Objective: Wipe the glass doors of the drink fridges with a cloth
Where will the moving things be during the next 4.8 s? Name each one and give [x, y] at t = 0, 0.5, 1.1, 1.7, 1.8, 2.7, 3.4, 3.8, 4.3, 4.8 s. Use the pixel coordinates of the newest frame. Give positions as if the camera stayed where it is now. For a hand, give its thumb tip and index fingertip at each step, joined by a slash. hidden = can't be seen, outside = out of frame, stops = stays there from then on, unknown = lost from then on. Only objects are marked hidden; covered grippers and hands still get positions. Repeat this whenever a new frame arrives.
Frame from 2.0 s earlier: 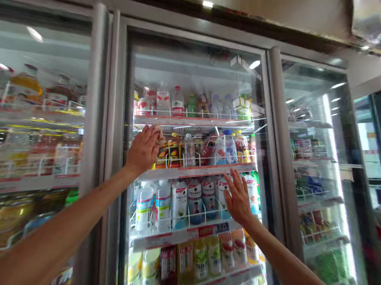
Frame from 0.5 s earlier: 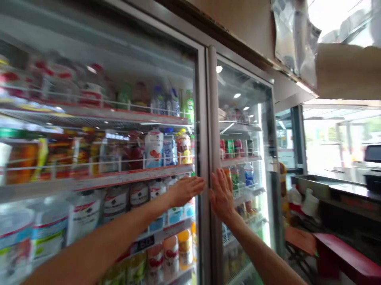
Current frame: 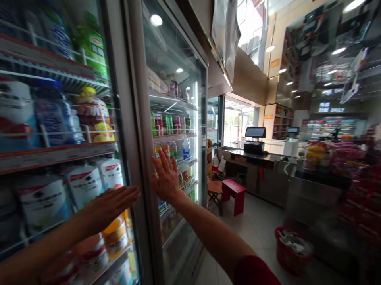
left hand: [125, 196]/[145, 192] outside/[8, 192] unknown
right hand: [155, 174]/[155, 157] [57, 180]/[39, 153] outside unknown

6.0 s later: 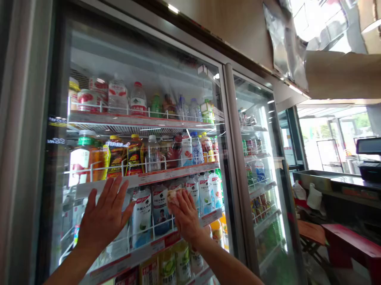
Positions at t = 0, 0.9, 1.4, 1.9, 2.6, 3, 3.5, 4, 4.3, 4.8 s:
small beige cloth: [174, 196] [156, 189] [92, 240] [115, 264] [223, 172] [228, 158] [190, 152] [157, 148] [148, 131] [96, 182]
left hand: [133, 204]/[128, 184] [120, 214]/[114, 195] [64, 256]/[54, 232] [67, 265]/[59, 240] [157, 216]/[156, 197] [160, 215]/[158, 197] [125, 191]/[119, 172] [116, 187]/[108, 166] [97, 171]/[82, 149] [68, 173]/[47, 144]
right hand: [181, 209]/[174, 199] [167, 195]/[157, 184] [117, 231]/[93, 231] [135, 259]/[119, 259] [220, 187]/[219, 176] [223, 173]/[224, 162] [197, 164]/[192, 153] [171, 155]/[161, 145] [160, 143]/[154, 125] [117, 190]/[94, 182]

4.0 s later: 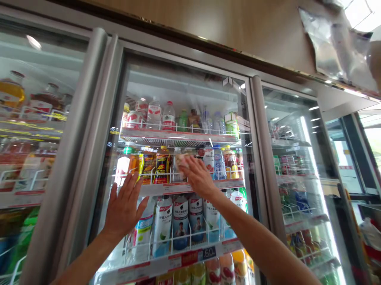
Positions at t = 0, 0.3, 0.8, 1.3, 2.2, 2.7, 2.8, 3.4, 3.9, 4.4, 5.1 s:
small beige cloth: [182, 161] [175, 145] [132, 188] [120, 236] [250, 200] [214, 207] [207, 228] [189, 172] [144, 191] [208, 193] [254, 234]
left hand: [146, 194]/[142, 176] [134, 178]/[126, 160] [115, 180]/[107, 157] [111, 188]/[104, 165] [164, 187]/[160, 170] [163, 196]/[162, 179] [161, 206]/[162, 189] [134, 242]/[138, 222] [105, 249]/[102, 227] [142, 254]/[141, 230] [164, 232]/[164, 214]
right hand: [194, 169]/[185, 159] [185, 157]/[181, 140] [146, 197]/[131, 188] [138, 241]/[122, 237] [250, 206]/[248, 195] [224, 215]/[214, 206] [215, 231]/[204, 226] [192, 196]/[186, 181] [147, 214]/[139, 200] [209, 213]/[203, 199] [253, 246]/[252, 232]

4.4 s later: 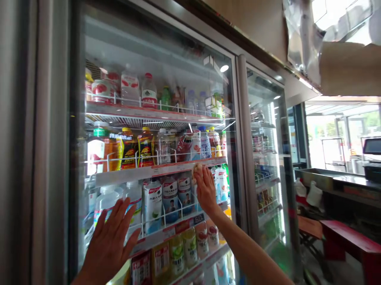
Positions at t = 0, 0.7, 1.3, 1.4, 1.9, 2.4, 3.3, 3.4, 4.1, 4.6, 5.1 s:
small beige cloth: [198, 169] [234, 197] [218, 189] [221, 165] [212, 189] [212, 181] [219, 183] [225, 163] [205, 171] [197, 163] [203, 145]
left hand: [140, 230]/[136, 208] [158, 209]/[158, 192] [196, 193]/[198, 178] [191, 195]/[194, 179] [175, 201]/[175, 184] [176, 203]/[176, 187] unknown
right hand: [199, 186]/[194, 175] [233, 205]/[233, 196] [222, 196]/[219, 186] [222, 186]/[221, 174] [217, 195]/[214, 186] [216, 199]/[212, 189] [222, 193]/[220, 183] [226, 173]/[225, 163] [214, 174]/[210, 166] [203, 171]/[199, 162] [197, 163]/[198, 149]

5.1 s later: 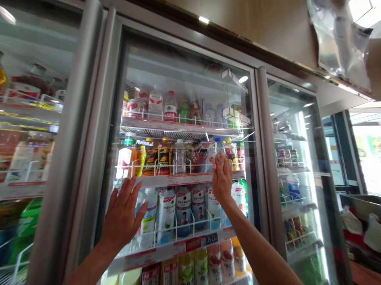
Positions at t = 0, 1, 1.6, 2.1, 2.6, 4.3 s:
small beige cloth: [218, 158] [198, 177] [203, 218] [199, 233] [205, 223] [225, 217]
left hand: [145, 202]/[142, 183] [134, 222]/[132, 200] [159, 218]/[158, 201] [151, 254]/[155, 234] outside/[130, 260] unknown
right hand: [212, 176]/[212, 162] [193, 199]/[189, 185] [211, 230]/[205, 219] [210, 243]/[204, 232] [199, 244]/[196, 231] [227, 231]/[222, 216]

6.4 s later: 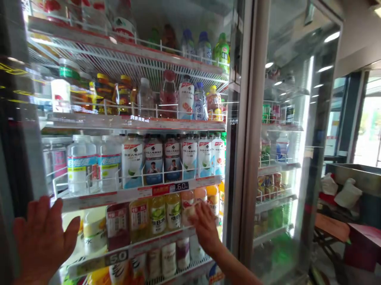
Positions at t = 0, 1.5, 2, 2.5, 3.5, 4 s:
small beige cloth: [192, 211] [54, 280] [101, 252] [167, 235] [197, 270] outside
right hand: [203, 217]/[195, 209] [84, 284]/outside [112, 277]/[86, 282] [163, 262]/[151, 256] [202, 280]/[197, 281] outside

